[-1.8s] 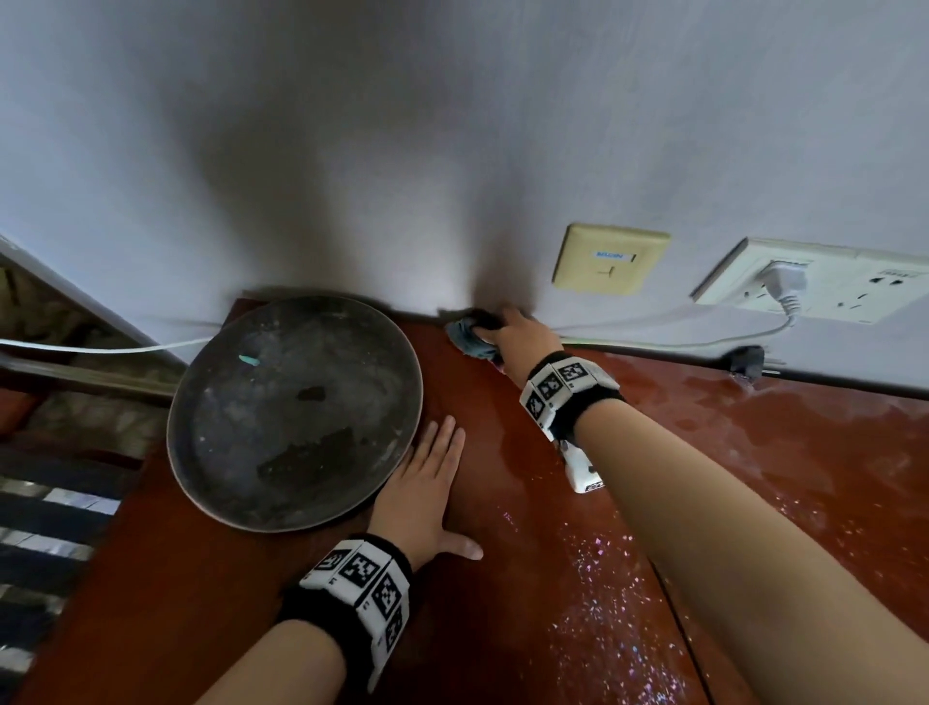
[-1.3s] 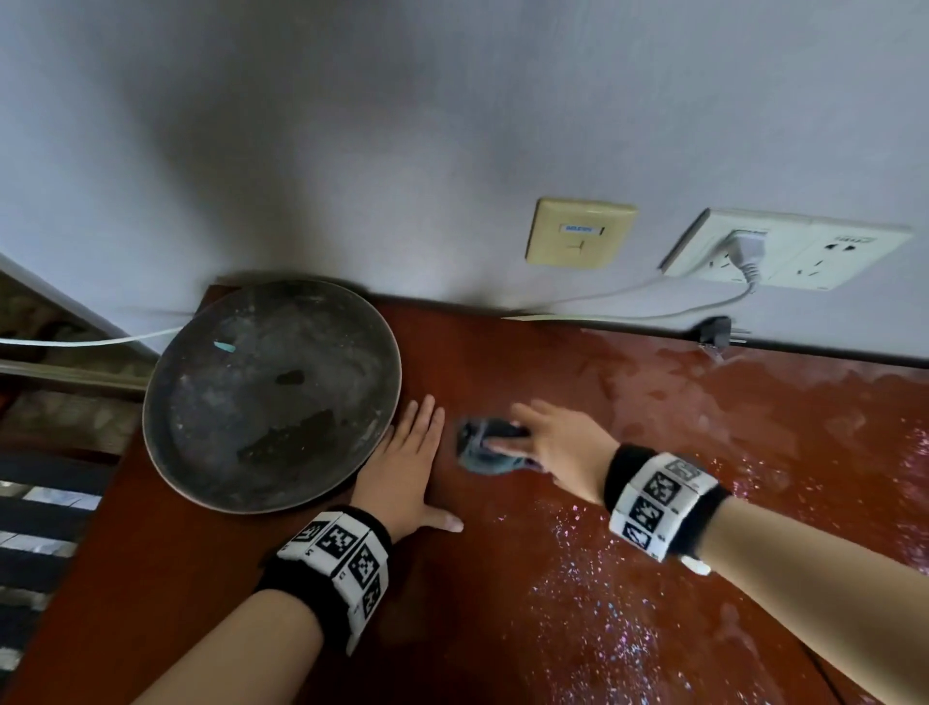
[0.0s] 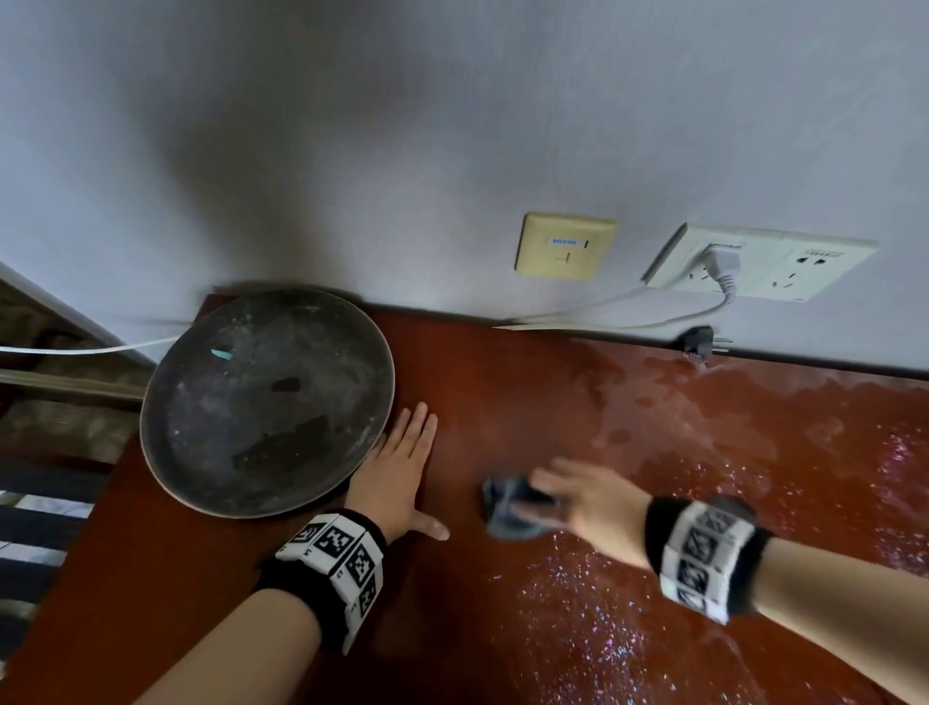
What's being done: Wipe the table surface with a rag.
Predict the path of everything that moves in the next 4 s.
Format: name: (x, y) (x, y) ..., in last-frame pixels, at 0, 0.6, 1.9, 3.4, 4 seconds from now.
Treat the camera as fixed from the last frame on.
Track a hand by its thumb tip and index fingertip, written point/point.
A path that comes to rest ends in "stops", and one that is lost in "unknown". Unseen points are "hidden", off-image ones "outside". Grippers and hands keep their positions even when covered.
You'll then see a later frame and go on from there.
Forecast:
dark grey-green rag: (514, 509) (500, 402) (497, 567) (570, 565) (554, 657)
left hand: (452, 526)/(431, 404) (454, 524)/(428, 405) (439, 562)/(420, 445) (537, 568)/(589, 526) (491, 683)/(556, 650)
right hand: (571, 525)/(520, 513) (521, 423)/(490, 392) (545, 608)/(492, 570) (641, 589)/(590, 524) outside/(654, 591)

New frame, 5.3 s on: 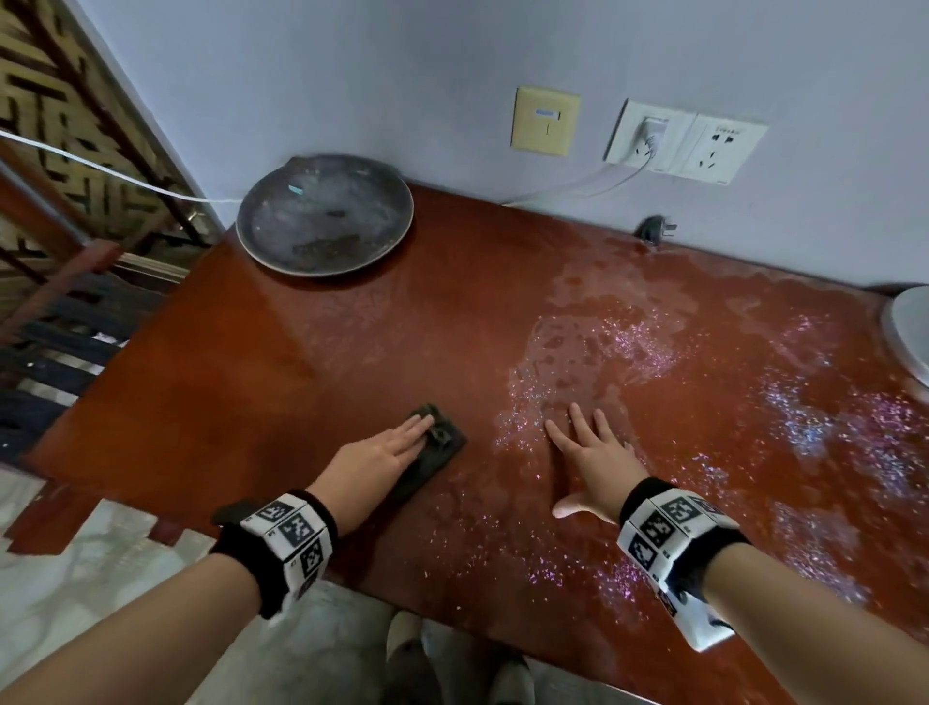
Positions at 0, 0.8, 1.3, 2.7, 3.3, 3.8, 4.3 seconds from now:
dark grey-green rag: (428, 451) (301, 492) (325, 531) (506, 597) (522, 584) (518, 557) (454, 502)
left hand: (373, 485)/(424, 440) (282, 511)/(290, 459) (314, 560)/(347, 524) (466, 633)/(488, 587) (517, 653)/(507, 605) (516, 617)/(492, 571) (427, 556)/(461, 532)

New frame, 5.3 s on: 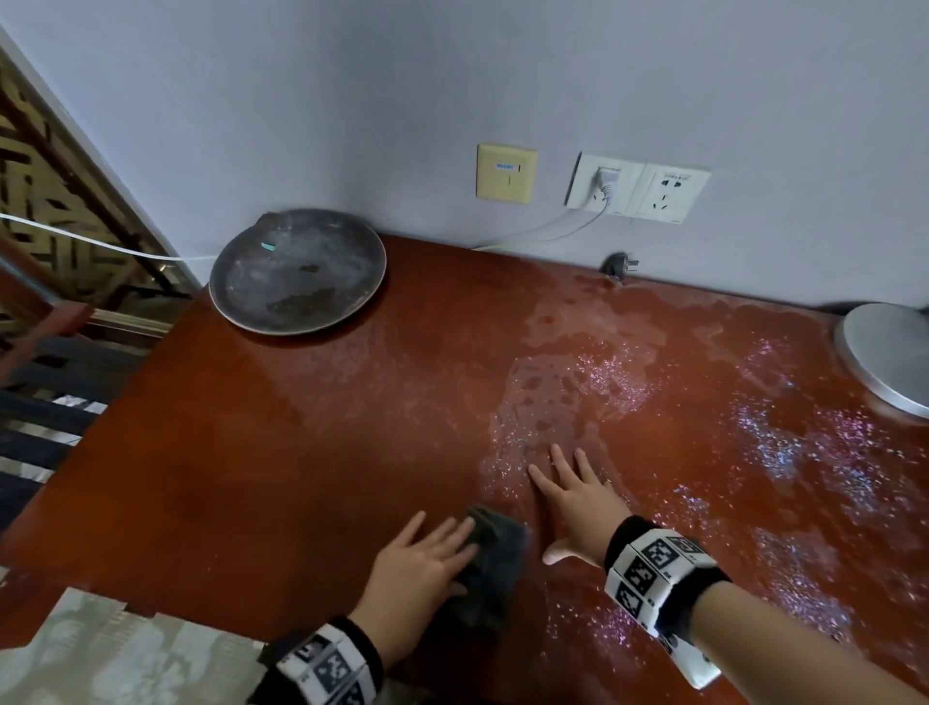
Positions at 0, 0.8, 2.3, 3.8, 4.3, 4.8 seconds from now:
dark grey-green rag: (489, 564) (513, 527) (507, 396) (524, 301) (552, 281) (533, 279)
left hand: (452, 627)/(464, 579) (346, 491)/(359, 452) (430, 465)/(443, 374) (470, 366)/(471, 291) stops
right hand: (544, 559)/(530, 459) (493, 622)/(485, 510) (513, 418)/(477, 394) (526, 321)/(505, 290) (552, 302)/(534, 272) (538, 300)/(523, 268)

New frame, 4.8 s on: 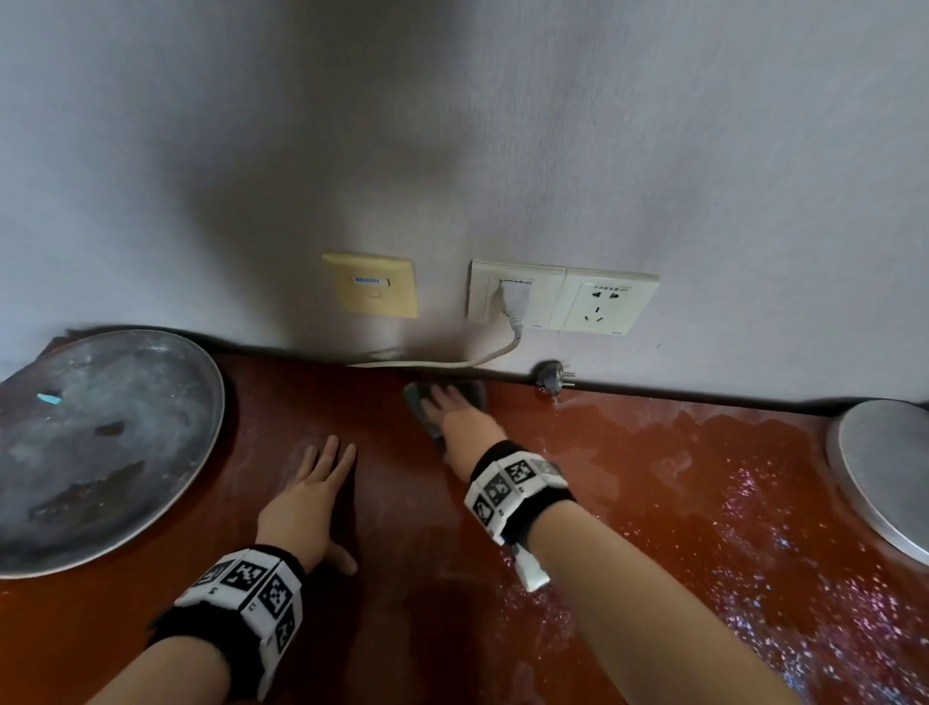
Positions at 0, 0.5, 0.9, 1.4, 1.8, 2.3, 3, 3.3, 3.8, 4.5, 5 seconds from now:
dark grey-green rag: (440, 406) (511, 403) (609, 408) (534, 453) (533, 481) (523, 530) (519, 585) (553, 514) (516, 636) (525, 558) (503, 634)
left hand: (352, 566)/(349, 430) (354, 565)/(349, 430) (355, 566)/(352, 432) (355, 565)/(351, 432) (350, 566)/(353, 437) (413, 607)/(420, 478) (412, 619)/(430, 495) (411, 619)/(429, 498) (419, 632)/(432, 508) outside/(435, 570) outside/(436, 614)
right hand: (447, 438)/(426, 390) (521, 434)/(495, 376) (607, 437)/(589, 380) (550, 481)/(513, 429) (561, 515)/(511, 468) (558, 568)/(495, 527) (571, 620)/(490, 601) (582, 559)/(519, 509) (573, 676)/(482, 649) (559, 612)/(499, 547) (551, 686)/(474, 636)

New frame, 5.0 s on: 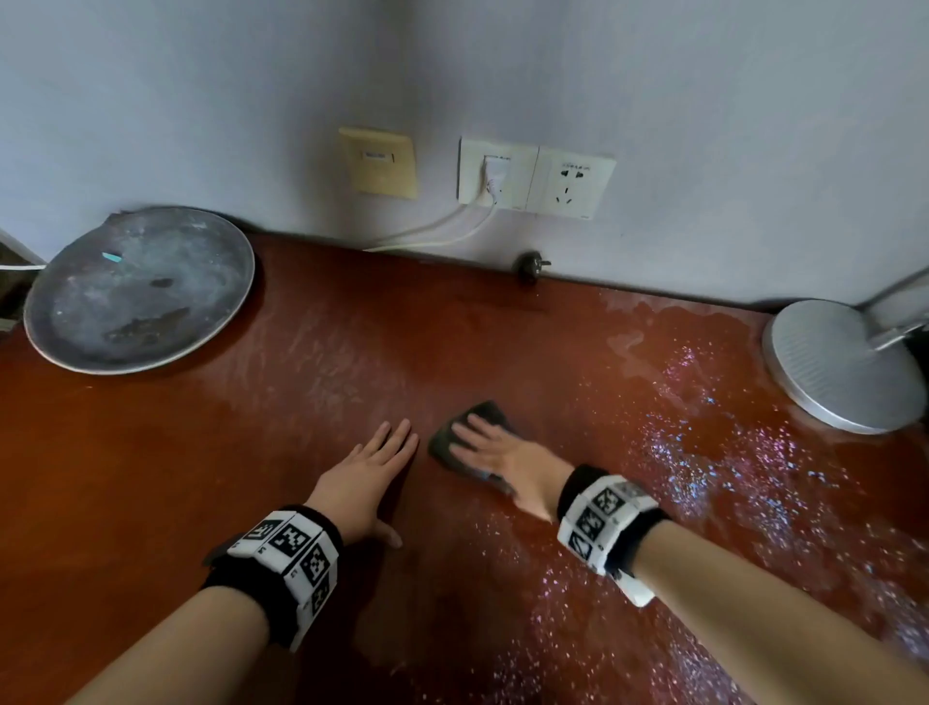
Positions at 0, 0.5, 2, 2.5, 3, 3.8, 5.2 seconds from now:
dark grey-green rag: (470, 442) (463, 480) outside outside outside (550, 704) (513, 530)
left hand: (406, 540)/(418, 423) (375, 616)/(406, 488) (354, 688)/(381, 561) (353, 690)/(381, 564) outside/(385, 581) (387, 680)/(413, 550) (553, 551)/(550, 493)
right hand: (505, 482)/(447, 440) (494, 520)/(435, 474) outside outside outside outside/(527, 700) (683, 635)/(676, 531)

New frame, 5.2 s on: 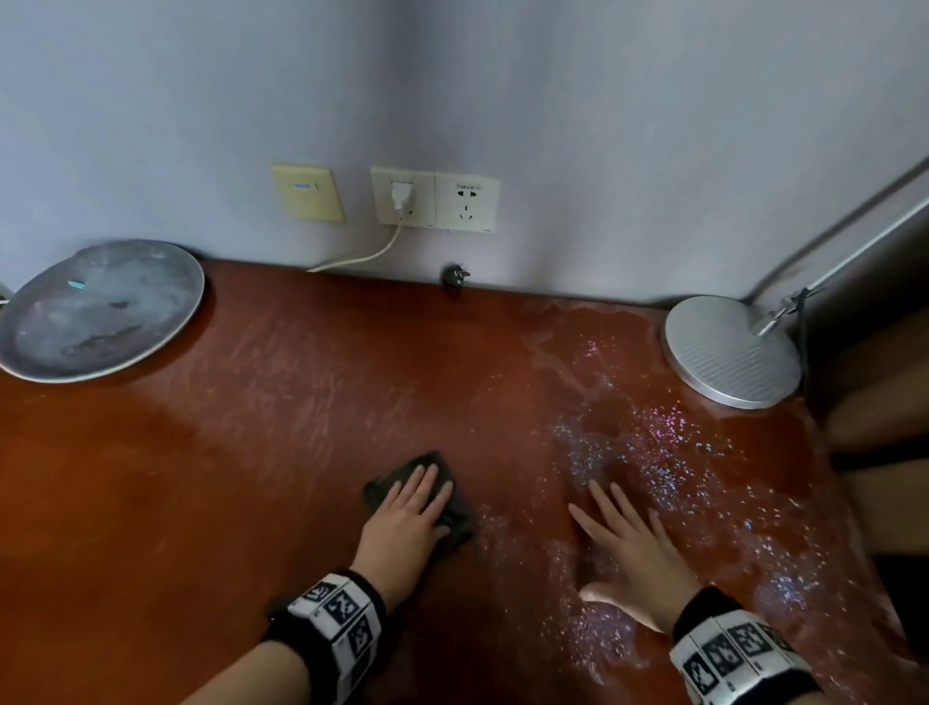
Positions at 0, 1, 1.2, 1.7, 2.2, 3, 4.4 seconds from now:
dark grey-green rag: (420, 501) (485, 463) (503, 516) (482, 457) (489, 374) (533, 375) (528, 313)
left hand: (454, 518)/(456, 469) (497, 489)/(528, 461) (472, 557)/(503, 542) (471, 492)/(504, 479) (486, 404)/(513, 393) (508, 401)/(526, 405) (501, 355)/(491, 289)
right hand: (574, 591)/(569, 497) (579, 536)/(565, 449) (565, 519)/(547, 432) (569, 499)/(549, 419) (579, 435)/(565, 361) (579, 428)/(571, 357) (544, 325)/(529, 293)

